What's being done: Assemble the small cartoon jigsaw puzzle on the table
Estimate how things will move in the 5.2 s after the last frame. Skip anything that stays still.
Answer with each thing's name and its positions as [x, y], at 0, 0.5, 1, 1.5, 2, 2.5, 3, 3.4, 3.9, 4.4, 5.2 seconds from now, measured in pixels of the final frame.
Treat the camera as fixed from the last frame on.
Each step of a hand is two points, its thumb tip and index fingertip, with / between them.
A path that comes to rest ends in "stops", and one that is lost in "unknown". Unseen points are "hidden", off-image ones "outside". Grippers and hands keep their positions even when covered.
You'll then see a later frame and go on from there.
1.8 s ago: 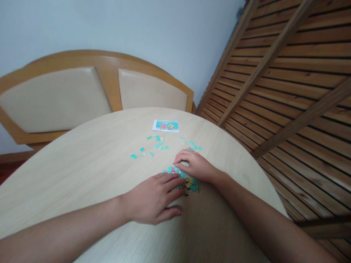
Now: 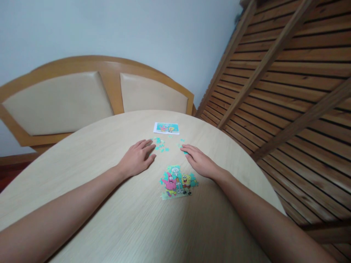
partly assembled cartoon jigsaw puzzle: [178, 183] [178, 183] [178, 183] [178, 183] [178, 183] [175, 174] [169, 170] stops
pale green jigsaw piece: hidden hidden hidden hidden hidden hidden hidden hidden [190, 166] [184, 173] [180, 174]
left hand: [155, 155]/[155, 146] [151, 150]/[150, 143] [156, 151]/[158, 141] [154, 154]/[155, 147] [163, 166]/[174, 158] [170, 184]/[175, 179] [169, 178]/[173, 170] [170, 181]/[175, 172] stops

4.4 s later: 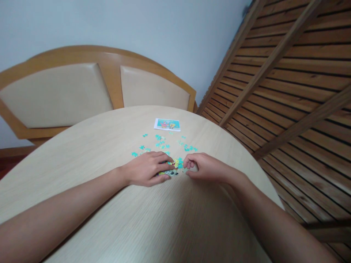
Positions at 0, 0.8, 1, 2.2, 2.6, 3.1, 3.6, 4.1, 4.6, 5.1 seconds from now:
bright teal jigsaw piece: hidden hidden [187, 149] [186, 152] [189, 156] [189, 157] hidden hidden hidden hidden
left hand: [170, 178]/[175, 170] [170, 178]/[176, 171] [170, 179]/[176, 171] [169, 181]/[179, 172] [170, 179]/[178, 172] [170, 183]/[180, 176] [165, 158]/[170, 155] [154, 146]/[152, 136] [159, 148]/[160, 141] [155, 148]/[158, 141]
right hand: [191, 172]/[185, 170] [183, 173]/[180, 173] [184, 172]/[181, 175] [189, 153]/[185, 152] [190, 157]/[188, 156] [189, 152]/[186, 145] [188, 151]/[184, 147] [189, 149]/[186, 143] [181, 152]/[184, 141] [180, 153]/[178, 142]

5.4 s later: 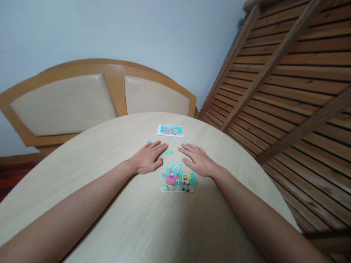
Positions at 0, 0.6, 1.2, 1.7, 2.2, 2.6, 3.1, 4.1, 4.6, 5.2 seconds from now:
partly assembled cartoon jigsaw puzzle: [178, 180] [176, 179] [180, 177] [181, 175] stops
cream and turquoise jigsaw piece: hidden hidden hidden hidden [164, 163] [165, 172] [168, 178] hidden hidden hidden
left hand: [162, 160]/[169, 147] [160, 157]/[166, 152] [159, 156]/[165, 155] [161, 157]/[166, 156] [163, 162]/[165, 163] [164, 173]/[169, 172] [166, 181]/[168, 178] [169, 190]/[167, 186] [164, 187]/[168, 183] [147, 165]/[148, 158]
right hand: [182, 159]/[177, 149] [170, 185]/[163, 167] [176, 180]/[167, 165] [173, 175]/[172, 159] [173, 184]/[170, 160] [174, 182]/[171, 159] [174, 182]/[171, 159] [173, 183]/[169, 162] [172, 185]/[167, 166] [172, 182]/[168, 167]

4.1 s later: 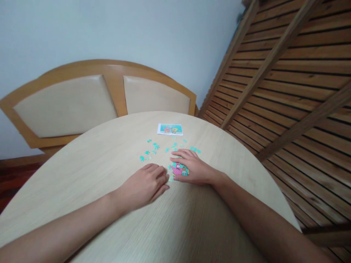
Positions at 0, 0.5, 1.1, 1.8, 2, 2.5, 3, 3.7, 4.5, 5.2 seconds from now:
partly assembled cartoon jigsaw puzzle: [182, 171] [182, 171] [182, 171] [177, 177] [176, 179] [174, 177] [178, 176] [169, 172] stops
pale green and cream jigsaw piece: [149, 158] [149, 158] [151, 160] [153, 163] [154, 163] [162, 168] [185, 156] [186, 171] [184, 174] [183, 175]
left hand: [169, 187]/[168, 183] [165, 185]/[168, 181] [148, 164]/[149, 156] [152, 163]/[154, 164] [152, 163]/[154, 163] [161, 170]/[163, 167] [170, 201]/[179, 190] [164, 187]/[167, 184] stops
right hand: [174, 181]/[170, 160] [173, 182]/[168, 164] [173, 180]/[168, 165] [173, 170]/[166, 168] [173, 171]/[165, 169] [166, 173]/[162, 165] [187, 157]/[182, 156] [189, 175]/[186, 174] [191, 173]/[183, 174] [187, 177]/[185, 175]

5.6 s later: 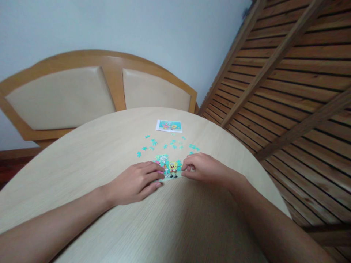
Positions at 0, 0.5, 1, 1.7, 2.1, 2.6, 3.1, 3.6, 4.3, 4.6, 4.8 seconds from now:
partly assembled cartoon jigsaw puzzle: [167, 169] [167, 169] [168, 171] [169, 172] [169, 172] [169, 172] [169, 172] [172, 171] [177, 181] [180, 185] [182, 189]
turquoise jigsaw piece: [165, 147] [165, 147] [165, 147] [165, 147] [165, 147] [165, 147] [167, 150] [182, 157] [184, 160] [177, 162] [170, 168]
left hand: [161, 184]/[166, 180] [161, 184]/[166, 180] [161, 187]/[169, 182] [154, 164]/[153, 155] [157, 170]/[159, 156] [159, 175]/[164, 163] [157, 170]/[159, 162] [163, 191]/[172, 184] [169, 233]/[180, 210] [168, 250]/[185, 210] [171, 256]/[188, 212]
right hand: [184, 174]/[185, 175] [187, 174]/[191, 181] [187, 170]/[188, 176] [197, 151]/[193, 147] [189, 151]/[183, 147] [174, 160]/[166, 152] [174, 160]/[166, 153] [185, 159]/[180, 158] [185, 162]/[185, 158] [179, 160]/[176, 159] [172, 167]/[168, 166]

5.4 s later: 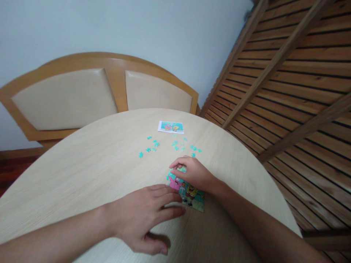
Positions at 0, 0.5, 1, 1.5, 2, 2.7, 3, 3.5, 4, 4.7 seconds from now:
bright teal jigsaw piece: [194, 155] [194, 155] [194, 155] [194, 155] [193, 155] [190, 158] [182, 163] [173, 178] [172, 182] [170, 180]
left hand: [174, 256]/[189, 215] [174, 256]/[189, 215] [174, 256]/[187, 215] [173, 256]/[187, 216] [171, 258]/[189, 217] [173, 262]/[187, 220] [172, 260]/[186, 220] [174, 258]/[188, 220] [174, 259]/[188, 220] [163, 183]/[165, 186]
right hand: [172, 170]/[169, 169] [172, 171]/[170, 171] [171, 173]/[172, 173] [202, 151]/[197, 150] [193, 156]/[193, 153] [190, 156]/[188, 155] [183, 161]/[179, 159] [175, 175]/[172, 174] [175, 178]/[170, 179] [175, 172]/[166, 174]

